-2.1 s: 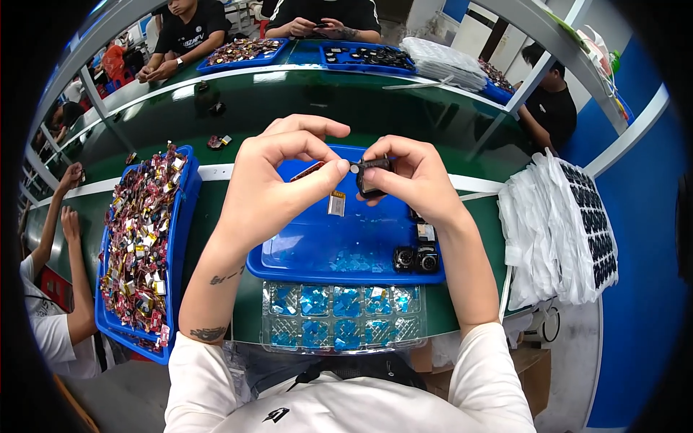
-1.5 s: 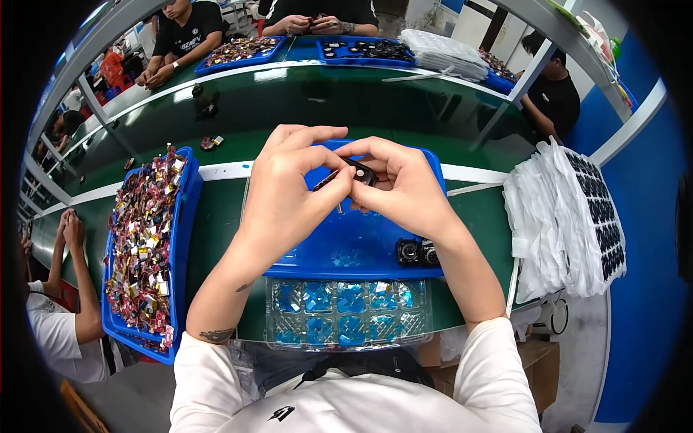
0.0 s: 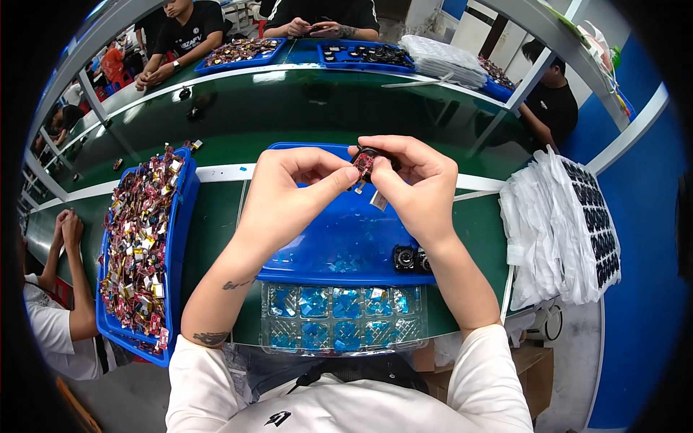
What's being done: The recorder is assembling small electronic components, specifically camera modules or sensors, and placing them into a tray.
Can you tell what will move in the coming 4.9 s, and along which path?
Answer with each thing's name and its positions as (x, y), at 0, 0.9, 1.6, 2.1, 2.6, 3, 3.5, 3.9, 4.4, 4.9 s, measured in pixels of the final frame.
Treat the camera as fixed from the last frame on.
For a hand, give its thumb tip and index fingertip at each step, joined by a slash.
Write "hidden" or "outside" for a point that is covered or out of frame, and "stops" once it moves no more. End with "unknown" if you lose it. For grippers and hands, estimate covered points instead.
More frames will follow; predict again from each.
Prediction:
red circuit board with battery: (364, 167) (304, 123) (269, 135) stops
black watch case: (369, 163) (300, 122) (270, 135) stops
red circuit board with battery: hidden hidden hidden hidden (395, 193) (383, 161) (363, 165) (333, 166) (342, 168) (332, 169)
left hand: (353, 175)/(351, 173) (301, 119)/(291, 120) (391, 281)/(395, 270) (387, 292)/(390, 289) (388, 177)/(385, 169) (360, 176)/(364, 161) (360, 170)/(347, 162) (356, 171)/(351, 163) (367, 173)/(358, 177) (363, 175)/(355, 180)
right hand: (374, 160)/(362, 137) (437, 128)/(428, 114) (439, 116)/(426, 113) (422, 138)/(416, 136) (404, 188)/(400, 170) (396, 157)/(390, 137) (375, 162)/(379, 147) (378, 162)/(376, 150) (391, 165)/(386, 177) (420, 195)/(409, 166)

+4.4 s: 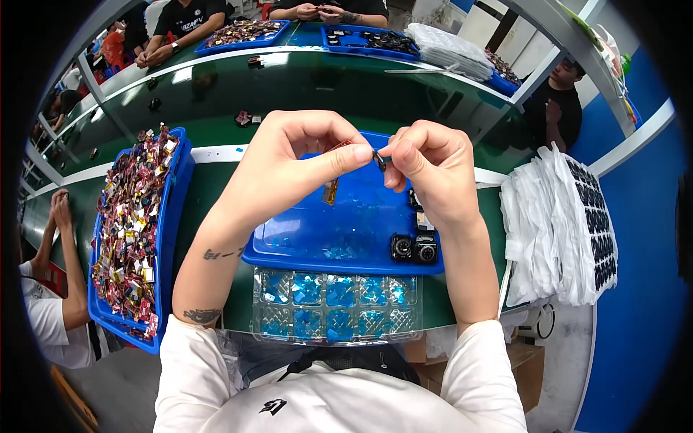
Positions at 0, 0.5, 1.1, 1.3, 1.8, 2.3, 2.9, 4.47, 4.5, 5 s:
red circuit board with battery: (342, 149) (330, 150) (334, 156) (342, 184) (338, 184) (332, 157) (336, 152) (373, 129) (371, 131) (305, 116)
black watch case: (416, 199) (416, 199) (416, 176) (400, 148) (419, 123) (376, 152) (372, 155) (376, 132) (374, 132) (301, 113)
black watch case with white label: hidden hidden (400, 195) (370, 199) stops
left hand: (368, 156)/(359, 160) (363, 158)/(355, 163) (362, 165)/(351, 169) (368, 192)/(361, 189) (365, 183)/(365, 176) (352, 149)/(349, 149) (352, 149)/(351, 149) (366, 139)/(360, 132) (366, 140)/(361, 132) (302, 112)/(288, 108)
right hand: (394, 148)/(388, 161) (420, 183)/(411, 153) (420, 179)/(419, 172) (404, 152)/(398, 141) (428, 118)/(422, 101) (378, 150)/(366, 121) (368, 157)/(358, 127) (389, 142)/(389, 119) (390, 140)/(389, 117) (451, 118)/(450, 108)

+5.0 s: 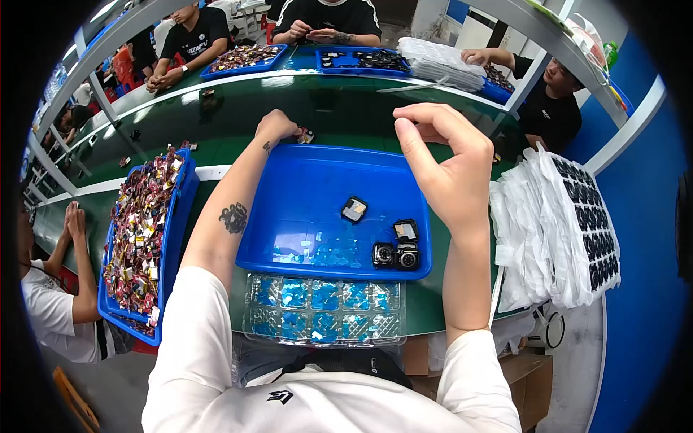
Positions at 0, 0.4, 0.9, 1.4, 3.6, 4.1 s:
red circuit board with battery: (304, 136) (274, 135) stops
black watch case: (300, 134) (273, 136) stops
white liner sheet: (574, 216) (574, 216) (579, 213) (573, 214) (362, 255) (373, 279)
clear plastic blister tray: hidden hidden (586, 220) (577, 219) (361, 262) (363, 283)
batch of black watch cases: (590, 219) (590, 219) (595, 218) (585, 217) (349, 246) (327, 238)
left hand: (299, 133)/(286, 129) (298, 105)/(289, 119) (527, 147)/(518, 150) (544, 156)/(528, 149) (273, 283)/(293, 278) (261, 321)/(262, 325)
right hand: (406, 126)/(404, 117) (392, 132)/(396, 133) (576, 274)/(595, 267) (579, 284)/(592, 279) (454, 283)/(479, 248) (452, 256)/(470, 248)

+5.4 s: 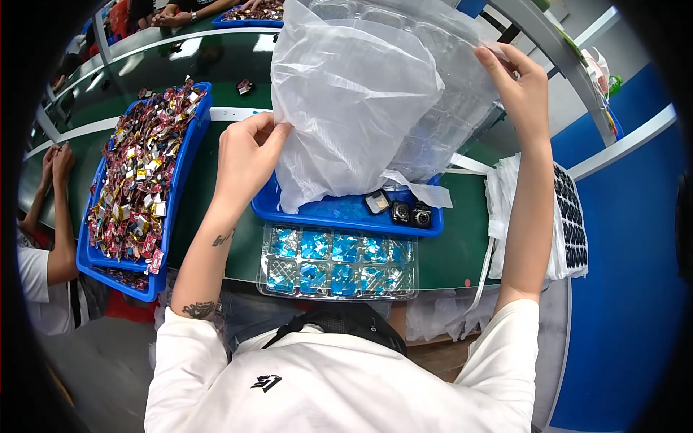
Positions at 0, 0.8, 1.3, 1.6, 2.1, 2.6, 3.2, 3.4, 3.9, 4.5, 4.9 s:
white liner sheet: (352, 108) (366, 88) (339, 52) (382, 84) (437, 346) (459, 302) (482, 324) stops
clear plastic blister tray: (439, 92) (486, 93) (472, 134) (548, 283) (457, 403) (448, 378) hidden hidden hidden hidden hidden
white liner sheet: (552, 216) (552, 216) (552, 216) (552, 216) (552, 216) (552, 216) (586, 247) (585, 243) (591, 236) (580, 237) (568, 241)
clear plastic blister tray: hidden hidden hidden hidden hidden hidden hidden hidden (569, 219) (561, 222) (551, 220)
batch of black watch cases: (571, 220) (571, 220) (571, 220) (571, 220) (571, 220) (571, 220) (580, 234) (579, 229) (582, 221) (572, 219) (557, 217)
left hand: (288, 125)/(282, 127) (303, 56)/(306, 60) outside (387, 213)/(403, 189) (423, 349)/(418, 344) (419, 335)/(422, 334) (442, 376)/(449, 371) (492, 357)/(495, 350) (573, 212)/(569, 222) (549, 214)/(556, 176) (518, 231)/(520, 166)
right hand: (479, 52)/(481, 49) (533, 64)/(544, 42) (587, 162)/(603, 150) (570, 343)/(568, 339) (440, 427)/(436, 424) (442, 399)/(448, 406) (567, 259)/(554, 270) (572, 260)/(564, 267) (583, 265)/(577, 266) (583, 251)/(590, 251) (577, 257)/(595, 251)

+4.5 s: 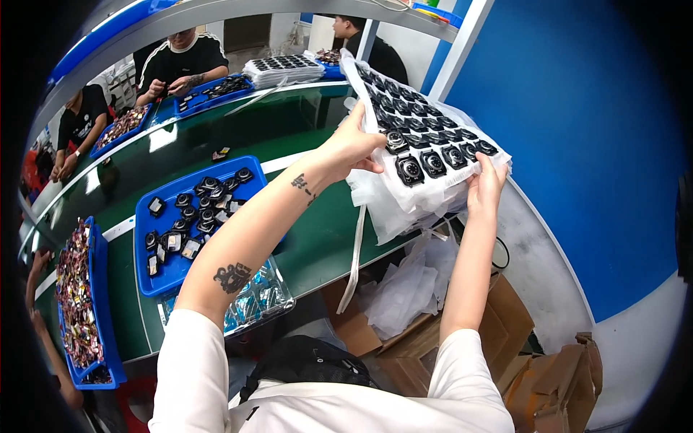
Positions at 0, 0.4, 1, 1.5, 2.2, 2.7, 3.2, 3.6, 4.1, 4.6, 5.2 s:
white liner sheet: (422, 135) (390, 137) (237, 284) (230, 298) (213, 317) (193, 316) (167, 192) (172, 178) (170, 168) (165, 142) (219, 124)
clear plastic blister tray: (422, 140) (354, 156) (139, 335) (139, 311) (130, 280) (132, 285) (184, 153) (193, 126) (201, 125) (235, 130) (520, 245)
batch of black watch cases: (424, 128) (380, 135) (225, 278) (225, 285) (233, 302) (220, 275) (206, 223) stops
left hand: (385, 142)/(376, 103) (323, 186)/(299, 126) (178, 345)/(158, 301) (129, 328)/(132, 301) (151, 357)/(150, 339) (144, 351)/(134, 333) (78, 234)/(94, 254) (100, 207)/(108, 209) (102, 196)/(107, 204) (97, 156)/(105, 159) (167, 120)/(167, 105)
right hand: (476, 149)/(490, 144) (453, 159)/(476, 137) (311, 293)/(324, 246) (296, 255)/(299, 241) (292, 270)/(303, 269) (293, 289)/(299, 269) (252, 132)/(263, 143) (231, 148)/(243, 138) (237, 137)/(245, 132) (292, 97)/(295, 86) (540, 293)/(541, 289)

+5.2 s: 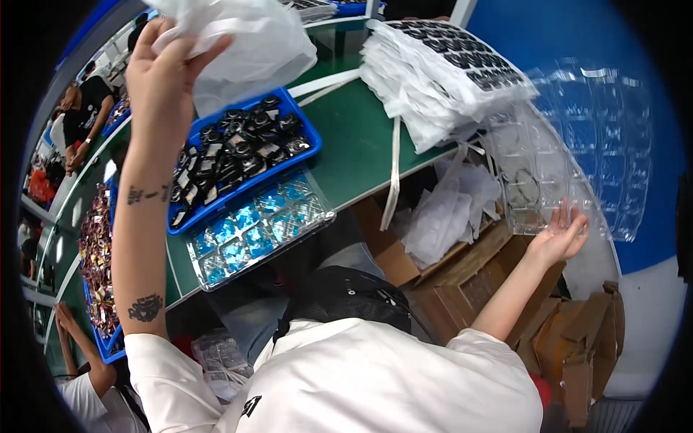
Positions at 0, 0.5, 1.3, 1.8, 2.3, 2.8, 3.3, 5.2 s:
white liner sheet: (244, 49) (462, 230) (434, 208) stops
clear plastic blister tray: (563, 152) (504, 284) (495, 246) (520, 271) hidden hidden hidden hidden
white lined tray of black watch cases: (460, 56) (460, 56) (460, 56) (460, 56) (460, 56) (458, 54) (457, 54) (236, 228)
left hand: (194, 36)/(193, 24) (414, 265)/(427, 264) (354, 298)/(368, 275) (338, 302)/(345, 284) (218, 277)/(219, 266) (163, 258)/(164, 250) (170, 249)/(173, 245) (216, 328)/(167, 269)
right hand: (580, 216)/(580, 214) (509, 314)/(520, 326) (420, 235)/(429, 222) (482, 278)/(492, 283) (489, 252)/(491, 255) (504, 96)/(508, 112) (514, 84)/(511, 89) (353, 165)/(321, 127)

